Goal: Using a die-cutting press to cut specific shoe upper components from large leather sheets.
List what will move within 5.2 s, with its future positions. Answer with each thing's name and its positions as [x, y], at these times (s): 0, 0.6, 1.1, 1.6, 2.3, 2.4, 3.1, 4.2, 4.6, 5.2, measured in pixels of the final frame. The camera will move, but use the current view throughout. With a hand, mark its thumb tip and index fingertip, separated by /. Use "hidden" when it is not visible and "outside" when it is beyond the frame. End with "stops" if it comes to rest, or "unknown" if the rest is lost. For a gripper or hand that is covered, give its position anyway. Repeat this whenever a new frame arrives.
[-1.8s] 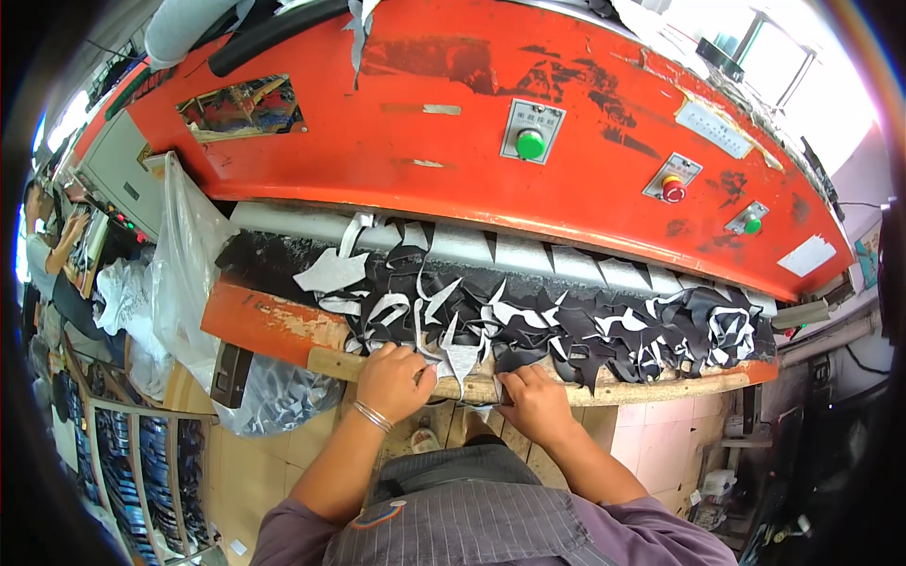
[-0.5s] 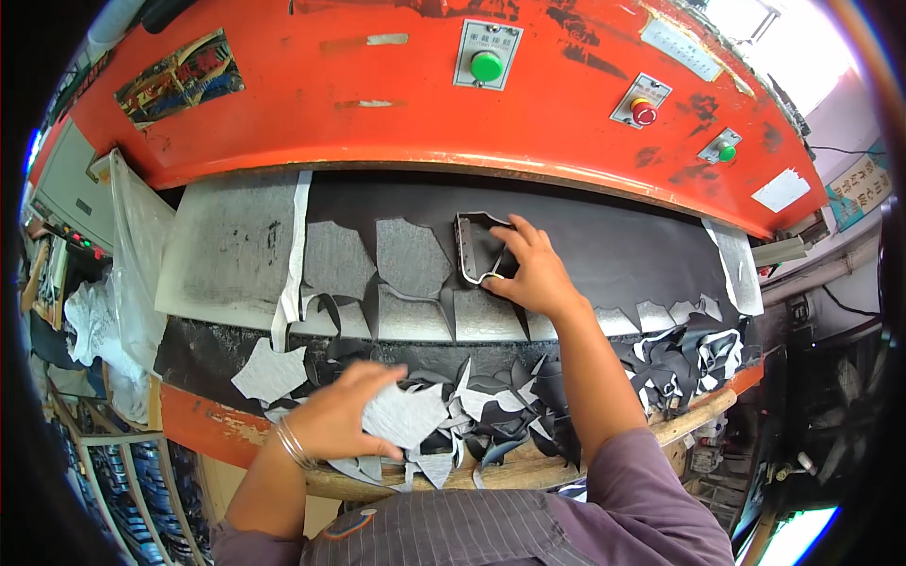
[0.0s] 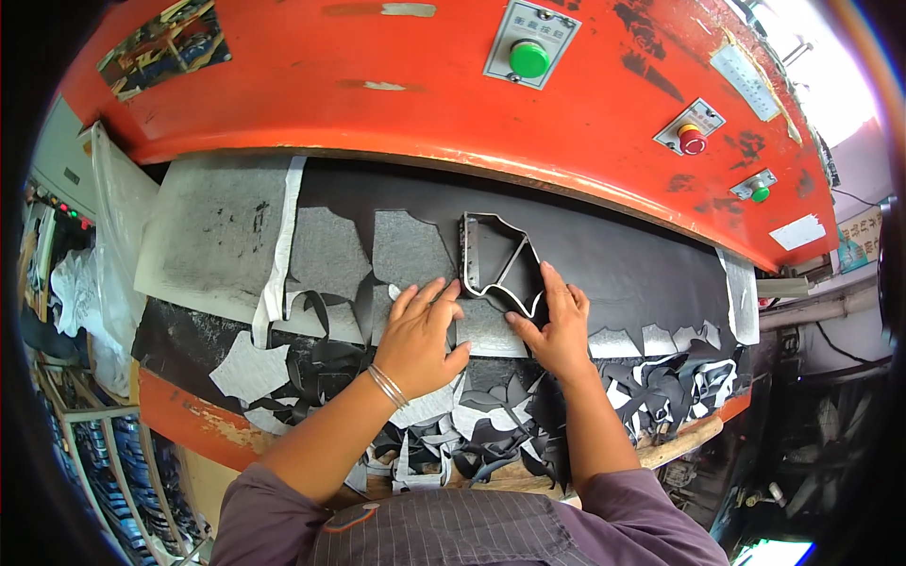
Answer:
metal cutting die with diagonal brace: [501, 263] [521, 293] [521, 293] [521, 293] [492, 351] [547, 317] [578, 293] [588, 296] [642, 372] hidden
sliding press table with wooden handle: [453, 347] [453, 347] [473, 349] [484, 335] [491, 348] stops
cut leather shoe piece: hidden hidden hidden hidden [499, 305] [509, 322] [516, 352] [417, 410] stops
left hand: [465, 347]/[455, 317] [544, 263]/[539, 257] [483, 480]/[477, 473] [471, 486]/[465, 474] [452, 343]/[428, 287] [462, 353]/[453, 343] [497, 374]/[472, 356] [546, 334]/[533, 309] [607, 307]/[582, 306] [562, 437]/[538, 433]
right hand: [512, 320]/[546, 267] [794, 263]/[806, 252] [519, 495]/[517, 457] [501, 488]/[497, 470] [487, 402]/[478, 355] [517, 364]/[518, 323] [575, 341]/[594, 289] [584, 341]/[602, 290] [807, 271]/[823, 266] [752, 360]/[736, 359]

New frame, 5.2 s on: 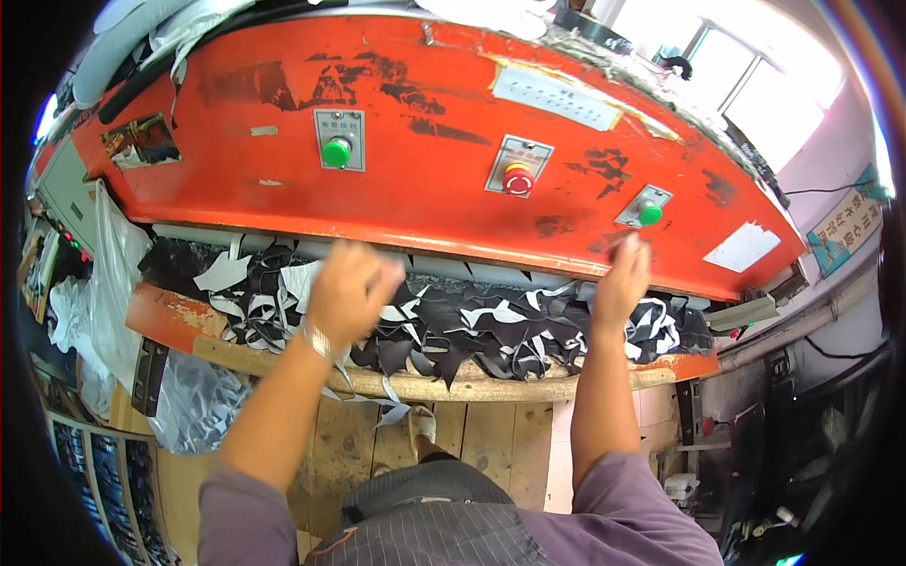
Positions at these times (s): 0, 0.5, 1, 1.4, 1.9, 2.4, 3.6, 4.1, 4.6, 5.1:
metal cutting die with diagonal brace: hidden hidden hidden [432, 203] [480, 302] [529, 333] stops
metal cutting die with crossbars: hidden hidden hidden hidden [660, 76] [659, 72] [533, 304] [513, 234] [498, 245] [499, 247]
sliding press table with wooden handle: [432, 323] [431, 319] [452, 316] [446, 300] stops
cut leather shoe piece: hidden hidden hidden hidden [436, 282] [326, 320] [342, 291] stops
left hand: [395, 272]/[381, 275] [403, 381]/[394, 374] [383, 368]/[376, 365] [395, 255]/[384, 225] [434, 283]/[431, 272] [332, 313]/[307, 299] [509, 309]/[501, 293] [478, 260]/[452, 229] [470, 270]/[456, 233] [458, 258]/[455, 222]
right hand: [622, 243]/[609, 253] [461, 411]/[467, 376] [445, 398]/[451, 367] [424, 242]/[433, 205] [478, 347]/[481, 315] [646, 79]/[662, 69] [558, 326]/[552, 277] [522, 222]/[512, 218] [504, 238]/[501, 221] [526, 277]/[526, 245]

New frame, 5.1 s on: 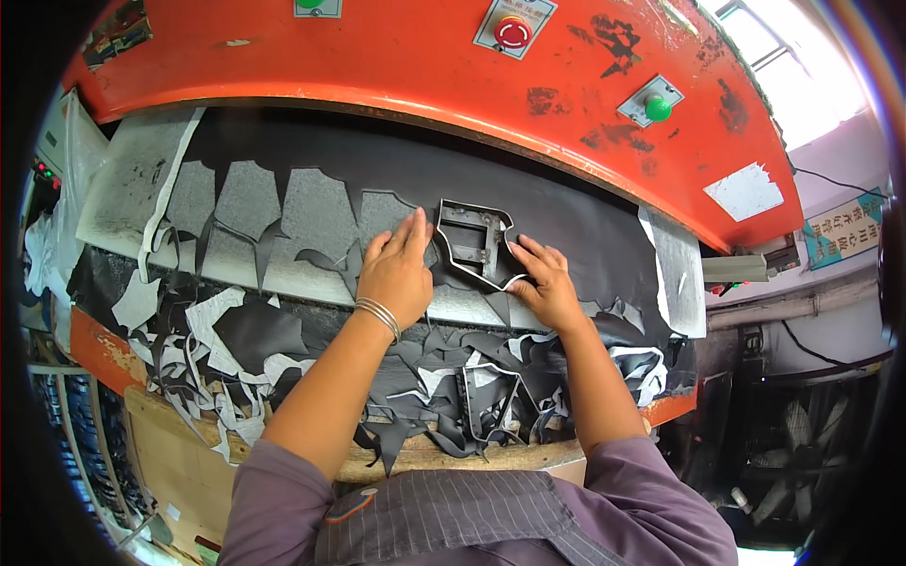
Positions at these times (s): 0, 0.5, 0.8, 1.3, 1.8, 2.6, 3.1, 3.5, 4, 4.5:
metal cutting die with crossbars: [477, 245] [475, 250] [473, 250] hidden hidden [467, 239] [528, 276] [485, 324] [541, 254] [541, 252]
sliding press table with wooden handle: [389, 311] [389, 311] [401, 317] [429, 399] [410, 333] [409, 310] stops
cut leather shoe piece: hidden hidden hidden hidden hidden hidden hidden [454, 357] [420, 394] [420, 394]
left hand: [416, 266]/[416, 213] [412, 270]/[412, 216] [410, 270]/[409, 218] [176, 138]/[177, 178] [428, 456]/[419, 451] [431, 289]/[406, 213] [486, 328]/[489, 285] [441, 349]/[440, 348] [472, 285]/[474, 250] [492, 283]/[498, 253]
right hand: [507, 292]/[514, 247] [505, 293]/[506, 255] [504, 295]/[508, 250] [746, 235]/[786, 223] [517, 460]/[533, 439] [463, 295]/[496, 263] [530, 337]/[549, 301] [501, 375]/[520, 331] [542, 299]/[569, 255] [544, 302]/[573, 254]

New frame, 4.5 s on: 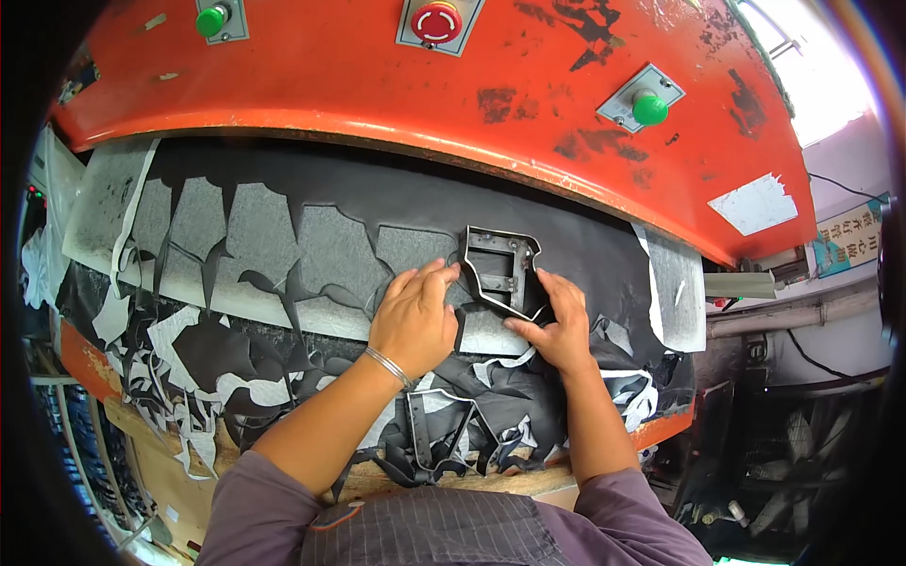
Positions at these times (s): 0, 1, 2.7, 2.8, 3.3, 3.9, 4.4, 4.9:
metal cutting die with crossbars: [504, 272] hidden [489, 362] [544, 300] [552, 276] [551, 277] hidden hidden
sliding press table with wooden handle: [382, 333] [382, 333] [382, 333] [382, 333] [382, 333] [419, 339] [439, 411] [417, 391]
cut leather shoe piece: hidden hidden [437, 387] [382, 397] [383, 364] stops
left hand: [446, 309]/[450, 277] [284, 401]/[277, 405] [447, 417]/[454, 391] [389, 423]/[388, 373] [506, 310]/[514, 260] [510, 313]/[513, 265] [225, 226]/[237, 209] [459, 479]/[454, 469]
right hand: [508, 326]/[540, 272] [519, 446]/[531, 421] [493, 422]/[520, 384] [539, 354]/[566, 323] [561, 323]/[590, 277] [559, 323]/[588, 275] [612, 342]/[658, 291] [525, 473]/[541, 443]

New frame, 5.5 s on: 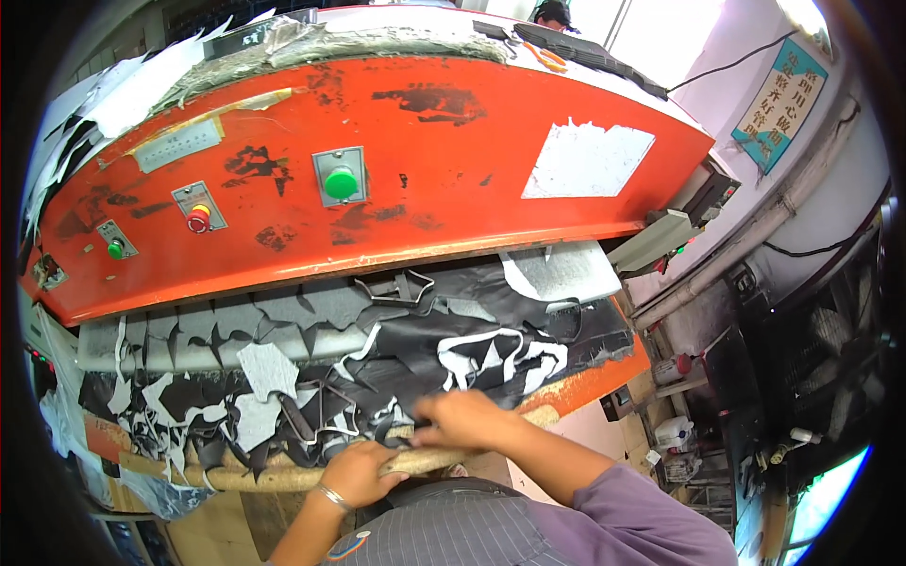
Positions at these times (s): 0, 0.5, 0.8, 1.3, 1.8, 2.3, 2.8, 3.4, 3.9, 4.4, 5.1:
metal cutting die with crossbars: [398, 291] [388, 275] [423, 286] [451, 267] [454, 274] [455, 284] [463, 267] [457, 276] [449, 275] [467, 289] [462, 276]
sliding press table with wooden handle: [361, 375] [377, 363] stops
cut leather shoe piece: hidden hidden hidden [440, 325] [427, 375] [414, 378] stops
left hand: [404, 474]/[396, 446] [377, 315]/[362, 273] [407, 325]/[405, 298] [439, 346]/[428, 345] [412, 422]/[412, 370] [442, 329]/[442, 316] [446, 334]/[445, 322] [449, 331]/[438, 312] [441, 326]/[429, 309] [430, 319]/[420, 312] [442, 332]/[432, 319]
right hand: [421, 436]/[418, 403] [382, 314]/[397, 276] [424, 330]/[438, 292] [440, 304]/[466, 278] [467, 316]/[485, 271] [439, 268]/[422, 265] [492, 268]/[494, 266] [466, 313]/[486, 269] [477, 280]/[472, 250] [467, 268]/[464, 266] [468, 316]/[485, 268]

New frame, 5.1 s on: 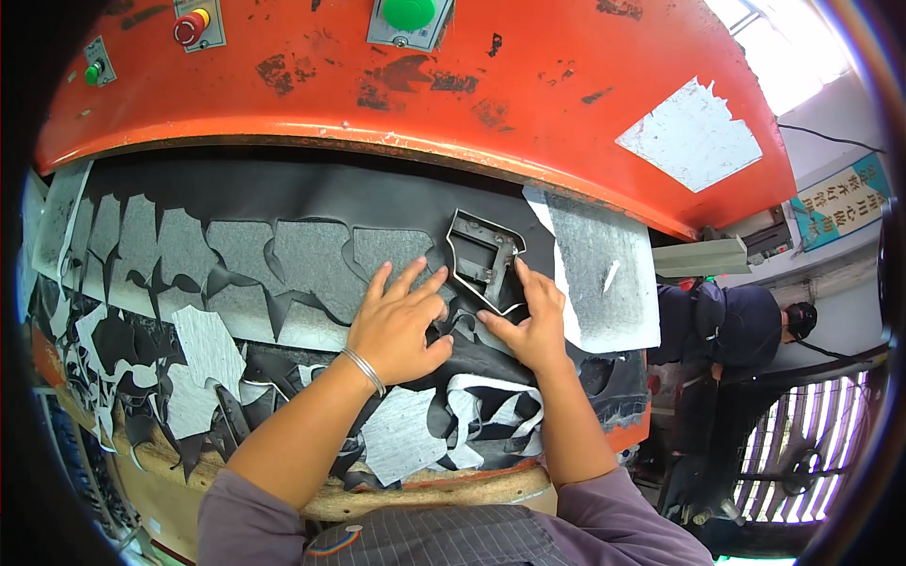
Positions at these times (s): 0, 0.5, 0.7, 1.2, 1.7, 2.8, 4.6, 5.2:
metal cutting die with crossbars: [486, 262] [486, 270] [484, 268] hidden hidden [454, 232] hidden [265, 440]
sliding press table with wooden handle: [340, 344] [340, 344] [322, 346] [237, 404] [276, 362] [179, 346] stops
cut leather shoe piece: [208, 350] [208, 350] [208, 350] [208, 350] [208, 350] hidden hidden [121, 332]
cut leather shoe piece: [402, 434] [402, 434] [402, 434] [402, 434] [402, 434] hidden [285, 396] [120, 355]
right hand: [480, 322]/[522, 265] [491, 330]/[520, 269] [488, 325]/[518, 267] [432, 314]/[511, 222] [397, 472]/[427, 434] [435, 277]/[462, 202] unknown

